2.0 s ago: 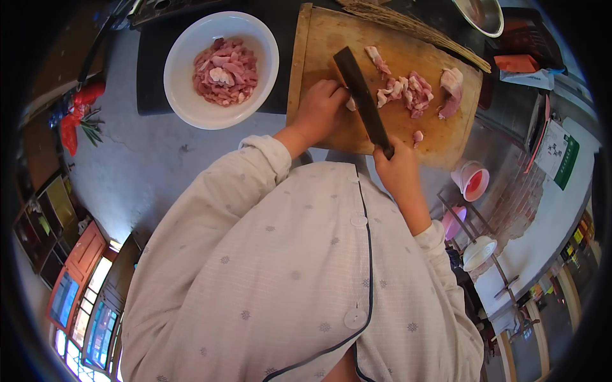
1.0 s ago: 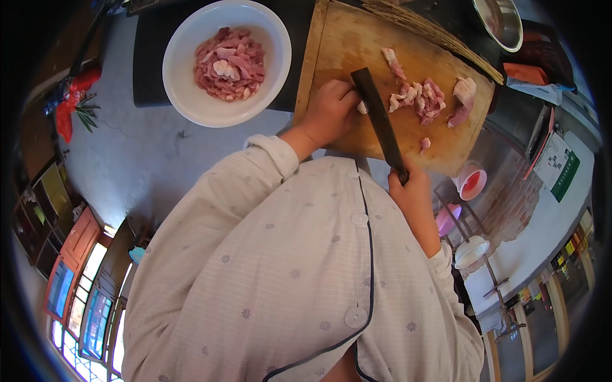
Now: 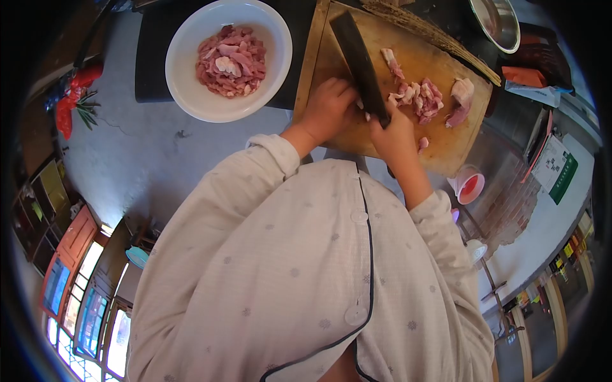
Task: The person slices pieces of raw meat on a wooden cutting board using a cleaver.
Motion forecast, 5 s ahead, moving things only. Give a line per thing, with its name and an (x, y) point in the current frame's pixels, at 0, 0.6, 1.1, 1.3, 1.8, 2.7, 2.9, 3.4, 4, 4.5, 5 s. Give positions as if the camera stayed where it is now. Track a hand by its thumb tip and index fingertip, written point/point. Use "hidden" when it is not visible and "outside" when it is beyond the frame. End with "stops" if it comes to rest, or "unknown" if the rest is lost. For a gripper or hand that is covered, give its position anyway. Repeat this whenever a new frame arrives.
cleaver with dark blade: (360, 67) (393, 76) (440, 104) (455, 111) (472, 130) (417, 129) (404, 115) (296, 70) (458, 139) (492, 169) (450, 121)
pile of sliced meat strips: (421, 97) (421, 97) (421, 97) (421, 97) (421, 97) (401, 95) (395, 85) (241, 40) (234, 52) stops
thick pink meat piece with fat: (460, 103) (460, 103) (460, 103) (460, 103) (460, 103) (460, 103) (460, 103) (460, 103) (461, 99) (462, 96) (403, 98)
left hand: (352, 102)/(357, 97) (352, 102)/(356, 99) (398, 103)/(402, 103) (434, 93)/(449, 113) (399, 68)/(392, 54) (412, 127)/(419, 84) (416, 116)/(418, 77) (255, 35)/(238, 21) (345, 35)/(345, 30) (464, 113)/(464, 97) (414, 124)/(393, 111)
right hand: (374, 117)/(375, 107) (407, 123)/(409, 111) (433, 153)/(432, 157) (445, 152)/(448, 163) (455, 164)/(451, 160) (399, 159)/(398, 168) (383, 146)/(384, 157) (304, 122)/(309, 129) (430, 172)/(428, 182) (474, 186)/(472, 193) (449, 161)/(447, 156)

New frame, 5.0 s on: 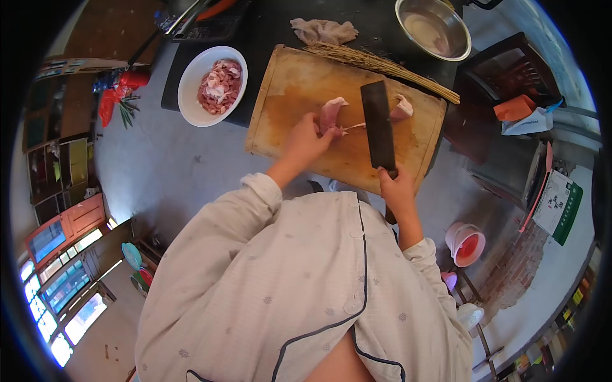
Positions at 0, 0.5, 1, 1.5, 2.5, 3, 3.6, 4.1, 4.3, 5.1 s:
cleaver with dark blade: (379, 130) (351, 98) (386, 134) (371, 129) (356, 128) (326, 142) (322, 135) (333, 136) (328, 110) (320, 108)
thick pink meat piece with fat: (331, 115) (333, 116) (316, 83) (319, 104) (300, 103) (300, 98) (300, 98) stops
left hand: (334, 131)/(318, 123) (325, 131)/(316, 117) (319, 97)/(311, 90) (321, 100)/(316, 88) (301, 123)/(308, 117) (307, 121)/(311, 115) (306, 120)/(312, 112) (305, 119)/(309, 112) stops
right hand: (381, 170)/(382, 168) (354, 132)/(359, 127) (378, 168)/(378, 172) (371, 165)/(377, 162) (357, 165)/(362, 160) (334, 180)/(338, 172) (326, 171)/(332, 164) (337, 172)/(342, 164) (336, 146)/(339, 141) (328, 141)/(335, 132)

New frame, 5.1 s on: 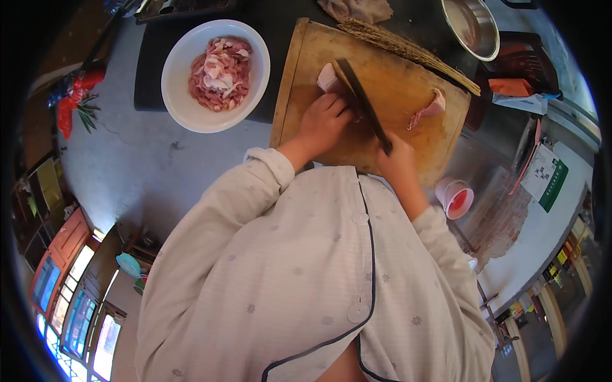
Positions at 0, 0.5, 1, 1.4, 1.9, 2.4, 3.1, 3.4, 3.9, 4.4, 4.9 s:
cleaver with dark blade: (363, 103) (369, 133) (369, 136) (374, 83) (381, 121) (371, 90) (404, 116) (405, 118) (402, 117) (394, 113) (386, 113)
thick pink meat piece with fat: (334, 84) (337, 86) (336, 87) (339, 92) (343, 92) (337, 88) (347, 92) (347, 97) (347, 106) (351, 103) (356, 111)
left hand: (348, 118)/(354, 114) (349, 119)/(357, 113) (347, 119)/(355, 113) (346, 122)/(354, 116) (350, 123)/(360, 117) (351, 122)/(355, 116) (361, 106)/(361, 102) (375, 87)/(370, 91) (362, 99)/(365, 88) (349, 103)/(340, 78) (357, 111)/(361, 100)
right hand: (378, 144)/(380, 132) (380, 176)/(381, 165) (379, 169)/(380, 159) (382, 123)/(380, 120) (390, 167)/(391, 154) (384, 129)/(382, 122) (400, 156)/(398, 153) (403, 157)/(400, 152) (402, 158)/(399, 151) (397, 155)/(394, 148) (391, 158)/(393, 146)

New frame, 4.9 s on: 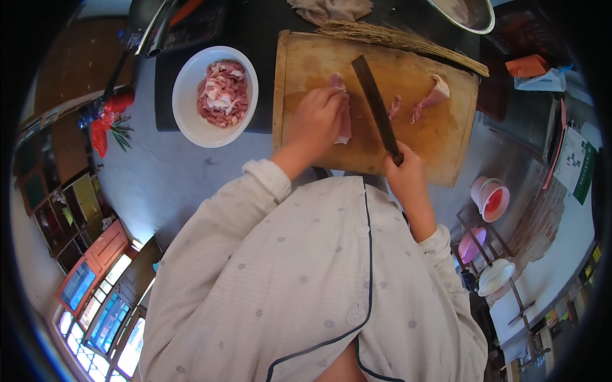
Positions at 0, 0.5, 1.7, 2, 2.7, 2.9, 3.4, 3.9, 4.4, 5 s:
cleaver with dark blade: (377, 108) (349, 102) (378, 80) (357, 112) (337, 94) (316, 76) (339, 69) (356, 121) (330, 97) (340, 78)
thick pink meat piece with fat: (341, 110) (339, 114) (336, 114) (336, 117) (336, 119) (335, 124) (337, 121) (338, 124) (341, 123) (338, 119)
right hand: (388, 154)/(391, 143) (369, 141)/(371, 131) (388, 127)/(389, 119) (382, 149)/(381, 139) (359, 128)/(359, 117) (344, 110)/(346, 103) (359, 107)/(360, 107) (382, 155)/(381, 143) (367, 135)/(364, 117) (362, 113)/(365, 103)

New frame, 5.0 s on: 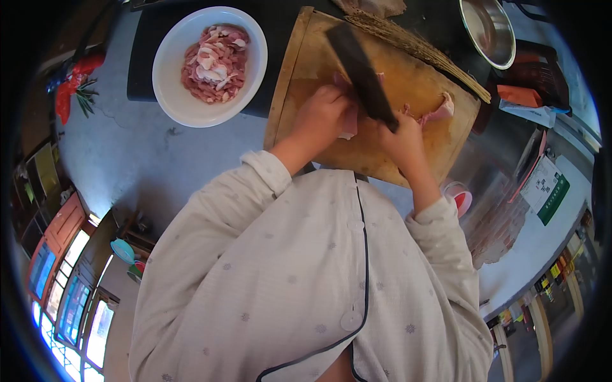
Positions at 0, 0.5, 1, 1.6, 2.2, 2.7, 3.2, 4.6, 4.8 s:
cleaver with dark blade: (362, 76) (364, 115) (363, 119) (367, 119) (372, 124) (341, 92) (330, 85) (392, 110) (391, 109)
thick pink meat piece with fat: (349, 118) (350, 122) (349, 122) (348, 121) (350, 113) (347, 120) (343, 111) (353, 104) (349, 112)
left hand: (346, 109)/(351, 104) (346, 113)/(355, 102) (350, 118)/(355, 103) (345, 112)/(349, 103) (351, 127)/(358, 115) (348, 127)/(352, 116) (348, 127)/(350, 116) (342, 129)/(352, 121) (338, 134)/(343, 117)
right hand: (379, 119)/(380, 108) (385, 160)/(384, 147) (380, 162)/(378, 147) (382, 160)/(381, 147) (391, 172)/(391, 157) (370, 137)/(367, 123) (359, 127)/(356, 115) (387, 155)/(386, 150) (387, 153)/(386, 148)

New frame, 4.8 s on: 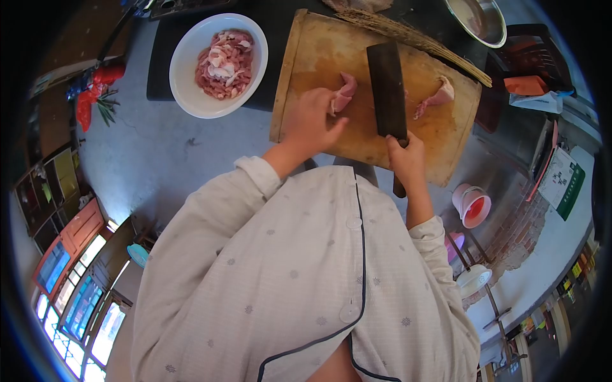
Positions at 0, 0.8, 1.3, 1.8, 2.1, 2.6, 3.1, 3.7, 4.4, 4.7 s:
cleaver with dark blade: (388, 94) (359, 118) (338, 44) (357, 115) (328, 76) (330, 84) (351, 80) (339, 99) (376, 69) (375, 62)
thick pink meat piece with fat: (343, 94) (342, 102) (340, 97) (339, 94) (338, 93) (337, 91) (336, 103) (334, 112) (330, 111) (334, 101)
left hand: (336, 116)/(337, 98) (341, 106)/(342, 99) (341, 105)/(340, 100) (338, 103)/(339, 99) (336, 105)/(337, 98) (340, 103)/(339, 94) (336, 114)/(338, 105) (333, 113)/(334, 107) (329, 123)/(330, 106) (334, 114)/(331, 96)
right hand: (389, 137)/(389, 134) (366, 165)/(368, 155) (348, 82)/(352, 84) (369, 160)/(372, 155) (345, 116)/(347, 108) (345, 125)/(350, 112) (367, 129)/(366, 115) (353, 141)/(353, 128) (379, 108)/(379, 109) (381, 110)/(381, 102)

